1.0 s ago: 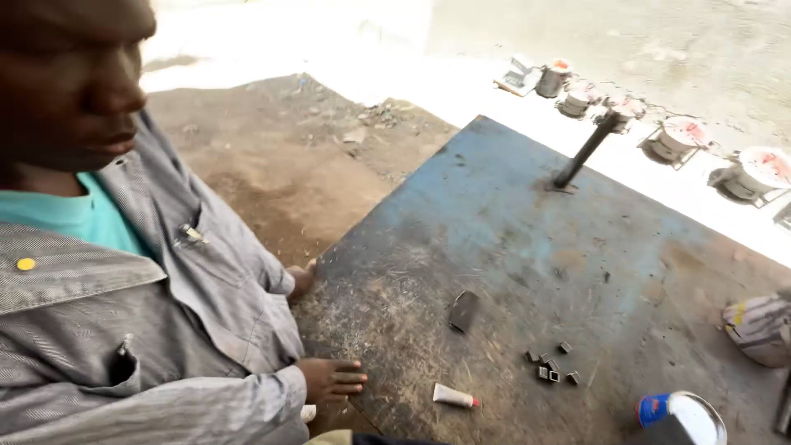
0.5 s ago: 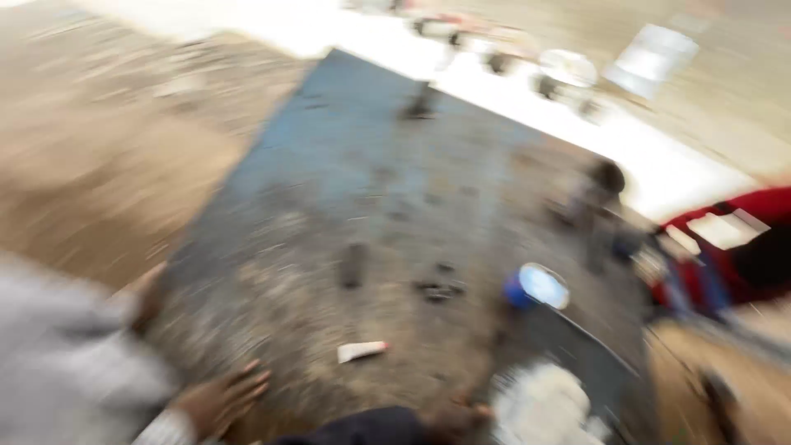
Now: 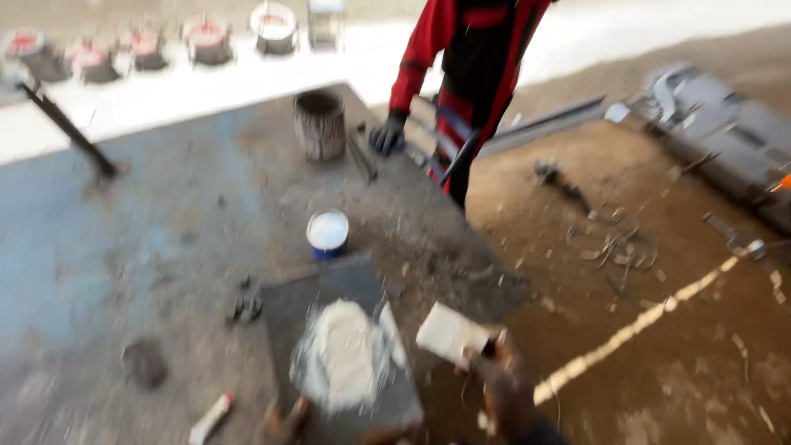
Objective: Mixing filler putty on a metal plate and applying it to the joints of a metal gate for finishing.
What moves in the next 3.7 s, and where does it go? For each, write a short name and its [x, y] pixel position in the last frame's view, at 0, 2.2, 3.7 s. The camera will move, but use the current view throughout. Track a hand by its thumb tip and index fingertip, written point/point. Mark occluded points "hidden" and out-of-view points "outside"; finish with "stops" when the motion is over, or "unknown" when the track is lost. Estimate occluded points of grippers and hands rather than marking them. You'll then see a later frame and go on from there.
metal plate with white putty: [342, 351] [641, 179] [665, 40]
white plastic putty spreader: [452, 335] outside [779, 66]
left hand: [303, 398]/[284, 397] [630, 193]/[617, 199] [671, 65]/[673, 67]
right hand: [469, 350]/[473, 344] outside [784, 67]/[783, 69]

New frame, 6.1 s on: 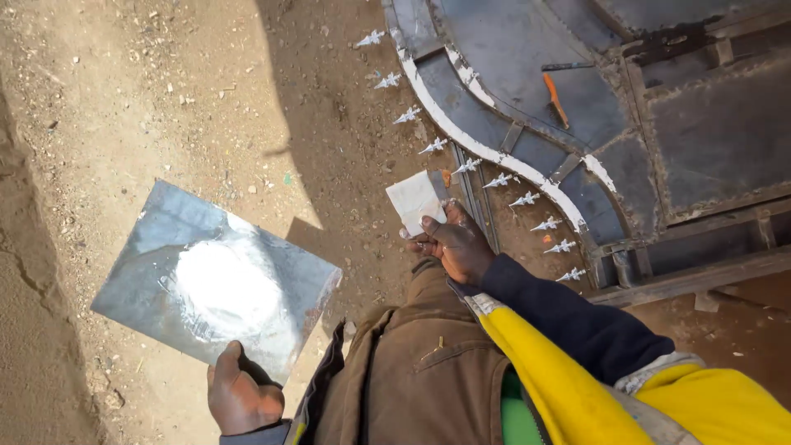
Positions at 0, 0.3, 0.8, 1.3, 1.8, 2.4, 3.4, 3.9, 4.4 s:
metal plate with white putty: [218, 279] [175, 171] outside [265, 6] outside [425, 13] [478, 189] [467, 188] [467, 175]
white plastic putty spreader: [417, 204] [358, 145] [409, 192] [450, 198] [750, 287] [617, 155] [517, 208] [503, 209] [490, 205]
left hand: [230, 346]/[224, 351] [171, 226]/[172, 229] [174, 31]/[171, 27] [227, 51]/[215, 47] [199, 9]/[207, 20] [385, 45]/[385, 43] [464, 202]/[459, 202] [451, 202]/[447, 202] [453, 189]/[450, 189]
right hand: [423, 220]/[422, 203] [363, 163]/[364, 144] [395, 205]/[416, 206] [445, 214]/[450, 220] [708, 298]/[734, 304] [606, 167]/[618, 170] [517, 214]/[517, 217] [503, 222]/[507, 224] [503, 212]/[503, 211]

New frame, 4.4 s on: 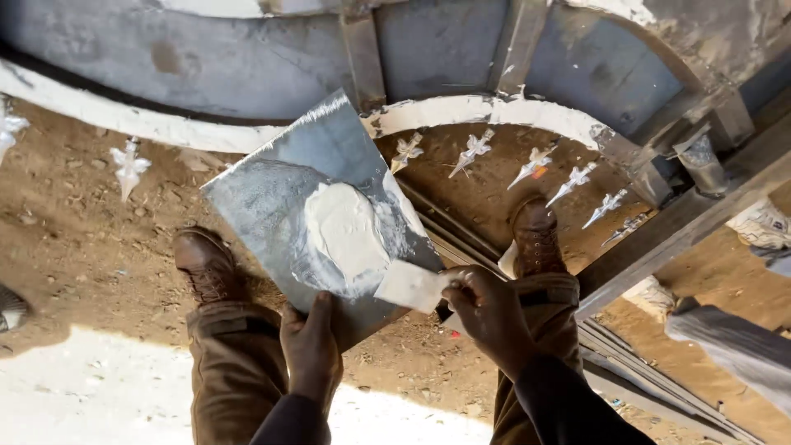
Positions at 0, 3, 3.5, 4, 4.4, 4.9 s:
metal plate with white putty: [328, 222] hidden hidden [340, 293] [300, 247] [226, 232]
white plastic putty spreader: [413, 286] hidden hidden [388, 354] [367, 296] [306, 297]
right hand: [446, 290]/[445, 277] [544, 157]/[552, 114] [545, 133]/[560, 82] [514, 201]/[523, 161] [434, 240]/[414, 211] [307, 226]/[242, 210]

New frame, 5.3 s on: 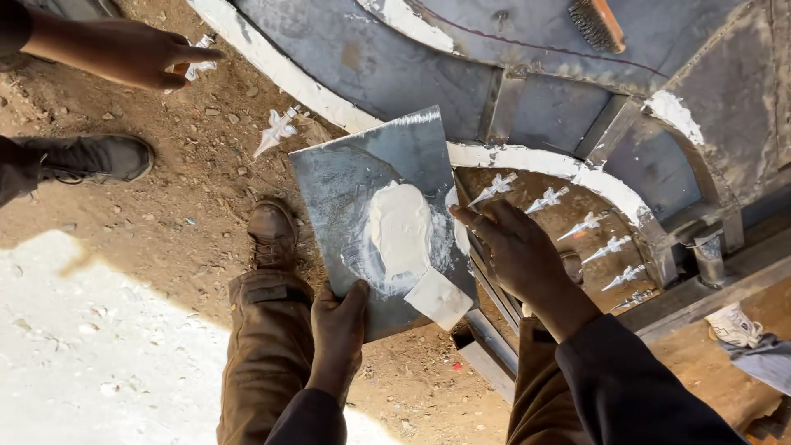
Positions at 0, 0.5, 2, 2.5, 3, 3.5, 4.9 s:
metal plate with white putty: [387, 226] [393, 241] [367, 231] [378, 228] [375, 228] [379, 222] [367, 229]
right hand: [497, 242]/[457, 208] [486, 261]/[460, 238] [574, 202]/[586, 154] [558, 211]/[570, 169] [562, 198]/[578, 150] [539, 202]/[544, 166] [577, 188]/[593, 156]

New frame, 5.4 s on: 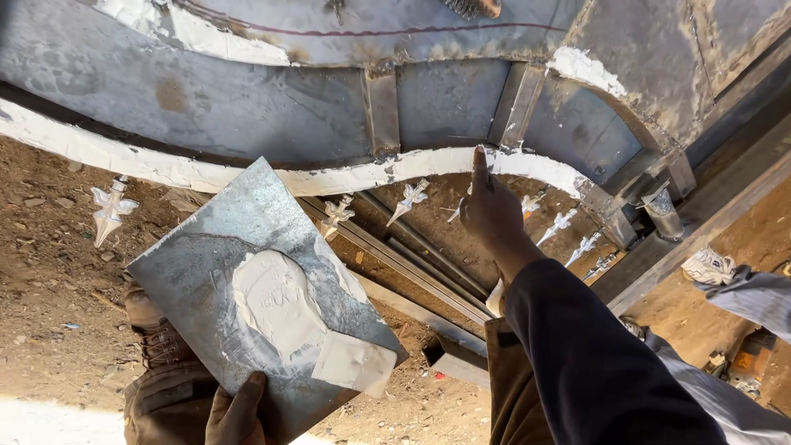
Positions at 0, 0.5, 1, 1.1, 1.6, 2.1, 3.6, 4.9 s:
metal plate with white putty: [268, 300] [269, 301] [268, 301] [269, 303] [273, 303] [270, 297] [218, 319] [227, 310]
white plastic putty spreader: [353, 363] [354, 365] [354, 367] [354, 369] [356, 367] [357, 358] [320, 377] [325, 375]
left hand: [257, 376]/[247, 361] [257, 378]/[247, 363] [255, 379]/[246, 362] [256, 379]/[247, 363] [259, 378]/[251, 363] [262, 376]/[254, 364] [215, 403]/[205, 383] [216, 396]/[213, 374]
right hand: [465, 204]/[480, 149] [472, 203]/[486, 155] [470, 201]/[481, 157] [472, 196]/[481, 156] [484, 176]/[490, 156] [486, 220]/[497, 178] [392, 225]/[386, 177] [393, 229]/[393, 183]

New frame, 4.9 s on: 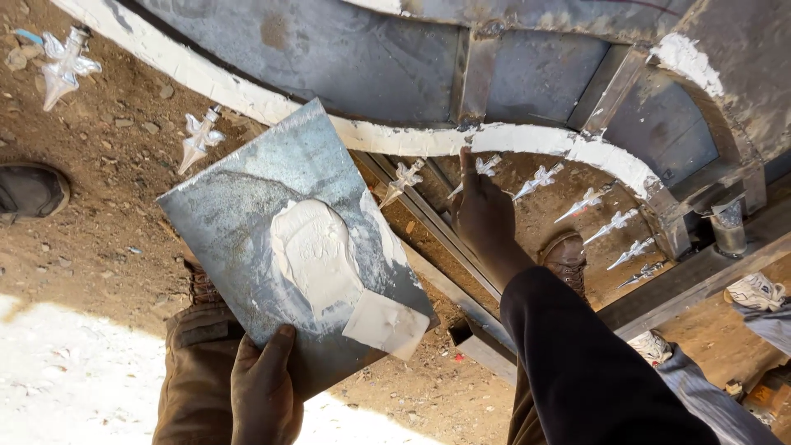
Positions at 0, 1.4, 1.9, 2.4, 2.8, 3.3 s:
metal plate with white putty: [300, 250] hidden hidden [383, 272] [409, 257] [427, 261]
white plastic putty spreader: [386, 325] hidden hidden [435, 361] [460, 330] [466, 360]
right hand: [456, 198]/[468, 150] [617, 217]/[630, 201] [622, 204]/[619, 206] [626, 231]/[645, 185] [582, 250]/[575, 223] [536, 269]/[542, 218]

